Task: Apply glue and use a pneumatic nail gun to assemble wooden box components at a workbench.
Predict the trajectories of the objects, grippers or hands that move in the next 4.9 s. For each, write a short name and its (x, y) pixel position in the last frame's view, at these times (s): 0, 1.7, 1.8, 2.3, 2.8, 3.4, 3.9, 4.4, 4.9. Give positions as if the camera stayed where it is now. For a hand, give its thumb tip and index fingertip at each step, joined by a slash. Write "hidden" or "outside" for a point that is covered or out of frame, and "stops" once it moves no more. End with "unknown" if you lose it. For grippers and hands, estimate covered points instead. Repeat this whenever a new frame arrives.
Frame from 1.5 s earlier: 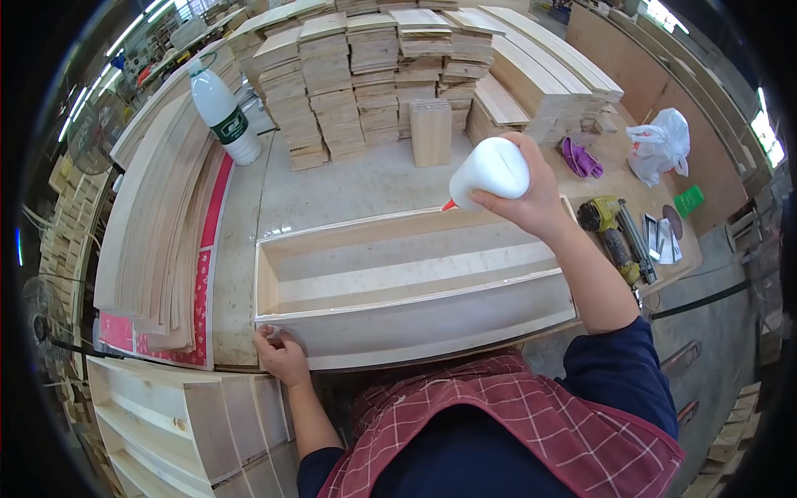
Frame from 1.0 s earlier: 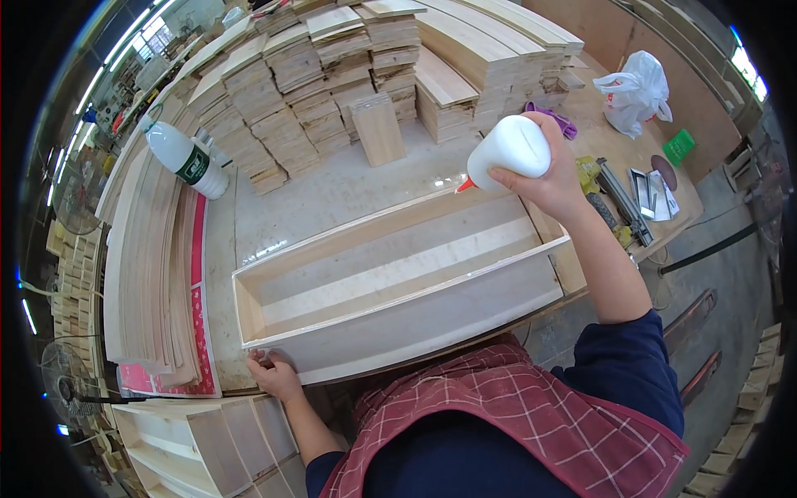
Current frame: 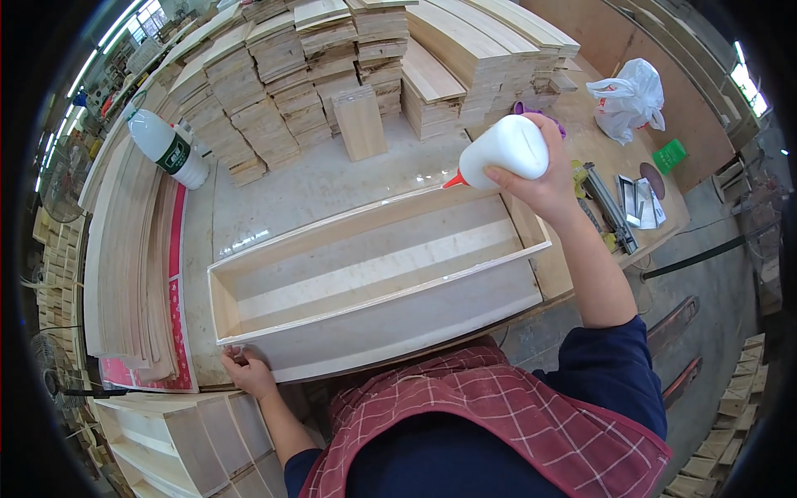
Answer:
white glue bottle with red nozzle: (503, 153) (611, 214) (615, 220) (652, 188) (574, 131) (588, 143) stops
long wooden box frame: (380, 274) (380, 269) (381, 269) (380, 265) (354, 271) stops
thin plywood panel: (110, 249) (110, 249) (110, 249) (110, 249) (110, 249) (104, 236) (108, 234) (72, 236) hidden
left hand: (243, 353)/(229, 346) (240, 350)/(226, 344) (240, 349)/(226, 344) (240, 348)/(226, 343) (203, 376)/(170, 376) (82, 336)/(82, 341) (106, 332)/(113, 347) (49, 344)/(49, 333) unknown
right hand: (487, 173)/(519, 121) (597, 223)/(629, 179) (602, 233)/(633, 187) (661, 181)/(649, 165) (561, 122)/(557, 127) (645, 146)/(638, 140) (651, 191)/(644, 188) (630, 182)/(625, 181) (621, 136)/(603, 125)

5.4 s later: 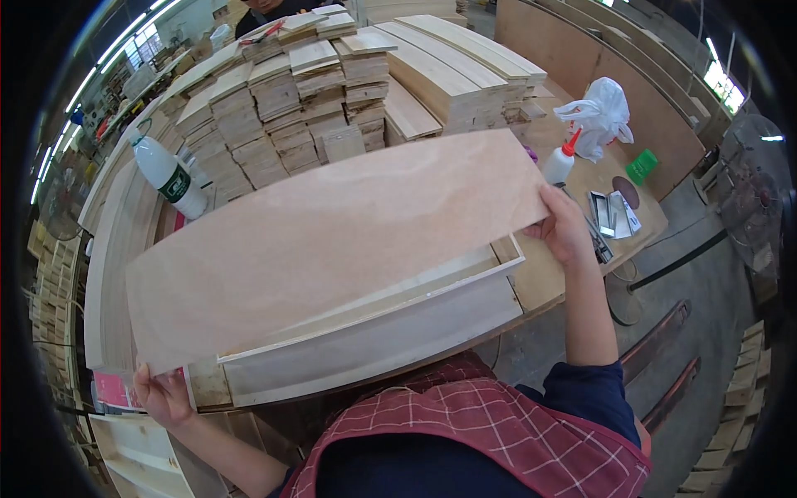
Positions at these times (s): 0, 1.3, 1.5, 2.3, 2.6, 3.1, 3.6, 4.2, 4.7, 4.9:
long wooden box frame: (380, 317) (380, 317) (380, 317) (380, 317) (407, 295) (410, 293) (406, 295) (413, 303) (288, 348) (288, 348)
thin plywood panel: (336, 243) (366, 280) (366, 280) (337, 284) (338, 277) (339, 275) (338, 281) (334, 282) stops
yellow-green pneumatic nail gun: (593, 237) (593, 237) (593, 237) (593, 237) (593, 237) (593, 237) (593, 237) (593, 237) (593, 237) (548, 214)
left hand: (142, 370)/(139, 341) (220, 346)/(211, 338) (213, 341)/(207, 336) (395, 278)/(378, 218) (447, 290)/(438, 212) (444, 286)/(442, 215) (445, 286)/(444, 215) (450, 287)/(438, 210) (452, 286)/(461, 222) (453, 286)/(461, 223)
right hand: (548, 186)/(529, 188) (508, 240)/(511, 229) (505, 233)/(505, 230) (461, 239)/(458, 225) (457, 244)/(452, 224) (466, 281)/(466, 249) (467, 280)/(467, 248) (451, 214)/(455, 214) (528, 222)/(535, 202) (554, 239)/(566, 209)

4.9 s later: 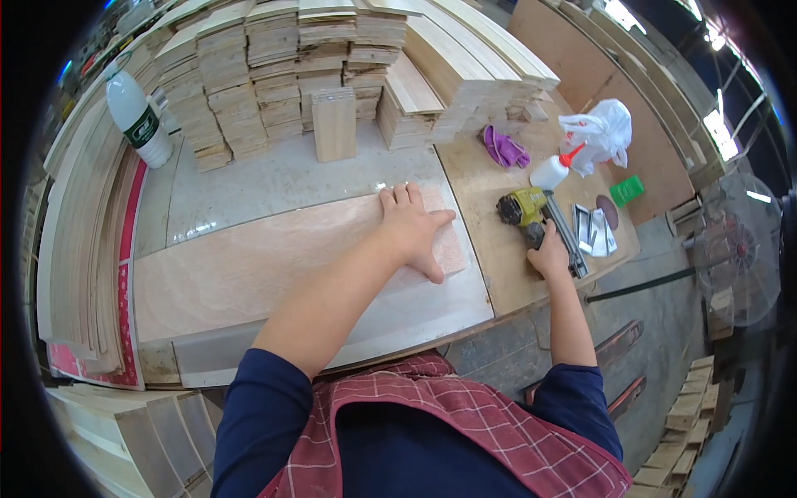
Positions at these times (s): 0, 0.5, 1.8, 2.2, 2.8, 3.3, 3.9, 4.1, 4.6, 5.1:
long wooden box frame: (398, 293) (398, 293) (398, 293) (398, 293) (239, 338) (228, 342) (349, 327) (339, 322) (368, 282) (370, 283)
thin plywood panel: (296, 259) (296, 259) (296, 259) (296, 259) (295, 268) (292, 277) (310, 274) (304, 272) (333, 253) (327, 260)
yellow-green pneumatic nail gun: (538, 222) (540, 203) (533, 273) (531, 278) (529, 274) (511, 253) (539, 251) (547, 252) (526, 261) (510, 259)
left hand: (431, 279)/(448, 213) (437, 281)/(448, 212) (437, 277)/(454, 213) (435, 277)/(454, 213) (425, 290)/(445, 225) (416, 307)/(439, 239) (313, 333)/(332, 231) (301, 322)/(327, 227) (407, 266)/(397, 195) (410, 266)/(398, 197)
right hand: (534, 244)/(552, 218) (537, 211)/(542, 209) (541, 297)/(545, 296) (536, 305)/(538, 305) (536, 302)/(538, 301) (520, 283)/(522, 277) (544, 278)/(547, 275) (552, 278)/(554, 273) (532, 283)/(534, 281) (519, 284)/(522, 281)

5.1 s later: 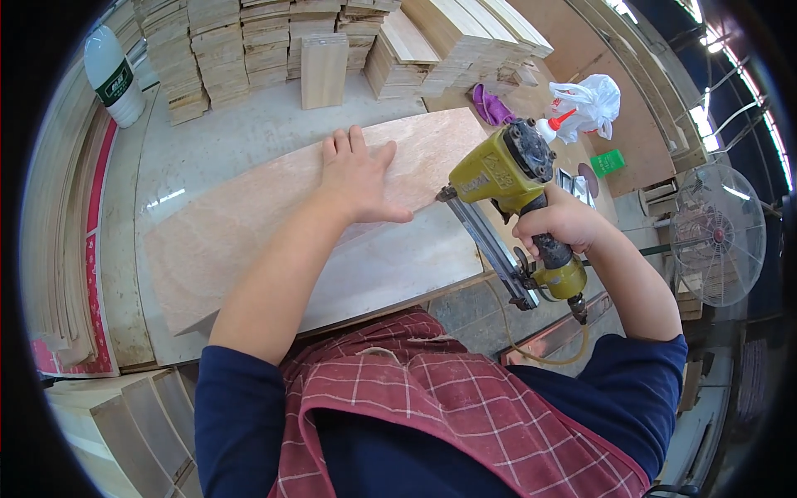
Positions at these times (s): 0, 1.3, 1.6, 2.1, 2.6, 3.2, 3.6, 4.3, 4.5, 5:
long wooden box frame: (355, 234) (355, 234) (316, 270) (290, 273) (288, 281) (288, 281) (288, 281) (289, 287) (223, 294) (229, 288)
thin plywood panel: (311, 205) (311, 205) (301, 209) (332, 195) (322, 207) (322, 207) (322, 207) (286, 223) (242, 241) (236, 228)
yellow-green pneumatic nail gun: (513, 205) (468, 113) (481, 167) (446, 231) (434, 234) (358, 126) (355, 125) (328, 165) (265, 257) (234, 309)
left hand: (398, 216)/(387, 144) (362, 249)/(353, 154) (263, 283)/(253, 180) (316, 255)/(302, 169) (322, 253)/(302, 174) (321, 259)/(299, 176) (320, 257)/(301, 176) (250, 238)/(213, 192) (219, 239)/(196, 210) (226, 232)/(204, 203)
right hand: (519, 232)/(520, 230) (473, 129)/(480, 133) (496, 199)/(495, 193) (458, 275)/(465, 271) (447, 272)/(455, 267) (361, 151)/(375, 150) (363, 147)/(376, 146) (345, 211)/(354, 197) (304, 313)/(312, 297) (277, 361)/(287, 354)

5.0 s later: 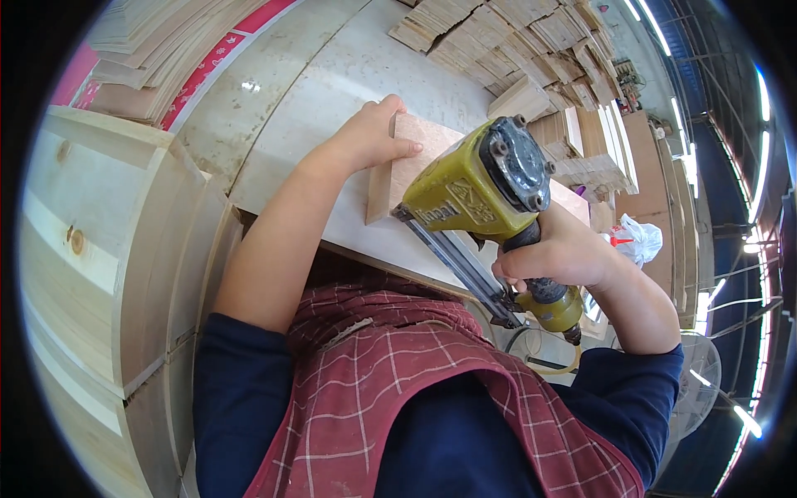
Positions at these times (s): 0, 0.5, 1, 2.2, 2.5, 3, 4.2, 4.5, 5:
long wooden box frame: (379, 193) (380, 195) (381, 206) (380, 157) (380, 159) (386, 145) (484, 88) (303, 107) (337, 65)
thin plywood panel: (423, 156) (422, 157) (428, 191) (426, 198) (425, 203) (451, 185) (417, 136) (384, 95) (401, 43)
yellow-green pneumatic nail gun: (488, 212) (502, 187) (480, 110) (489, 154) (489, 158) (538, 179) (572, 245) (562, 256) (574, 271)
left hand: (415, 151)/(400, 114) (416, 152)/(399, 114) (411, 170)/(381, 129) (403, 214)/(390, 185) (402, 213)/(389, 187) (430, 215)/(426, 183) (509, 196)/(510, 65) (437, 184)/(422, 70) (540, 68)/(499, 12)
right hand: (506, 268)/(507, 268) (515, 243)/(509, 232) (497, 143)/(489, 136) (507, 200)/(497, 187) (506, 204)/(502, 195) (544, 216)/(541, 212) (564, 263)/(577, 255) (548, 259)/(569, 251) (568, 254)/(516, 173)

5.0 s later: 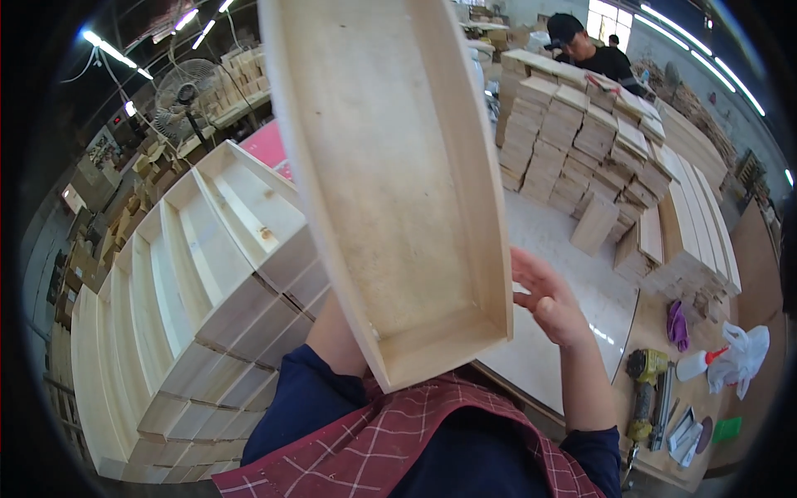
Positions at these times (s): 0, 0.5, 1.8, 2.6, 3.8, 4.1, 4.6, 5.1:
long wooden box frame: (392, 193) (409, 83) (73, 342) (93, 374) hidden hidden hidden hidden
thin plywood panel: (380, 181) (388, 84) (77, 342) (94, 362) hidden hidden hidden hidden
long pale wooden slat: (651, 234) (651, 234) (651, 234) (651, 234) (651, 234) (651, 234) (652, 235) (666, 271)
left hand: (427, 174)/(448, 152) (369, 233)/(314, 169) (86, 361)/(80, 363) (101, 375)/(101, 374) (500, 292)/(499, 287) (497, 290)/(498, 284) stops
right hand: (537, 308)/(513, 256) (433, 286)/(458, 215) (488, 262)/(495, 234) (483, 282)/(486, 263) (584, 357)/(593, 350) (635, 320)/(641, 317) (631, 251)/(653, 257) (667, 343)/(653, 337)

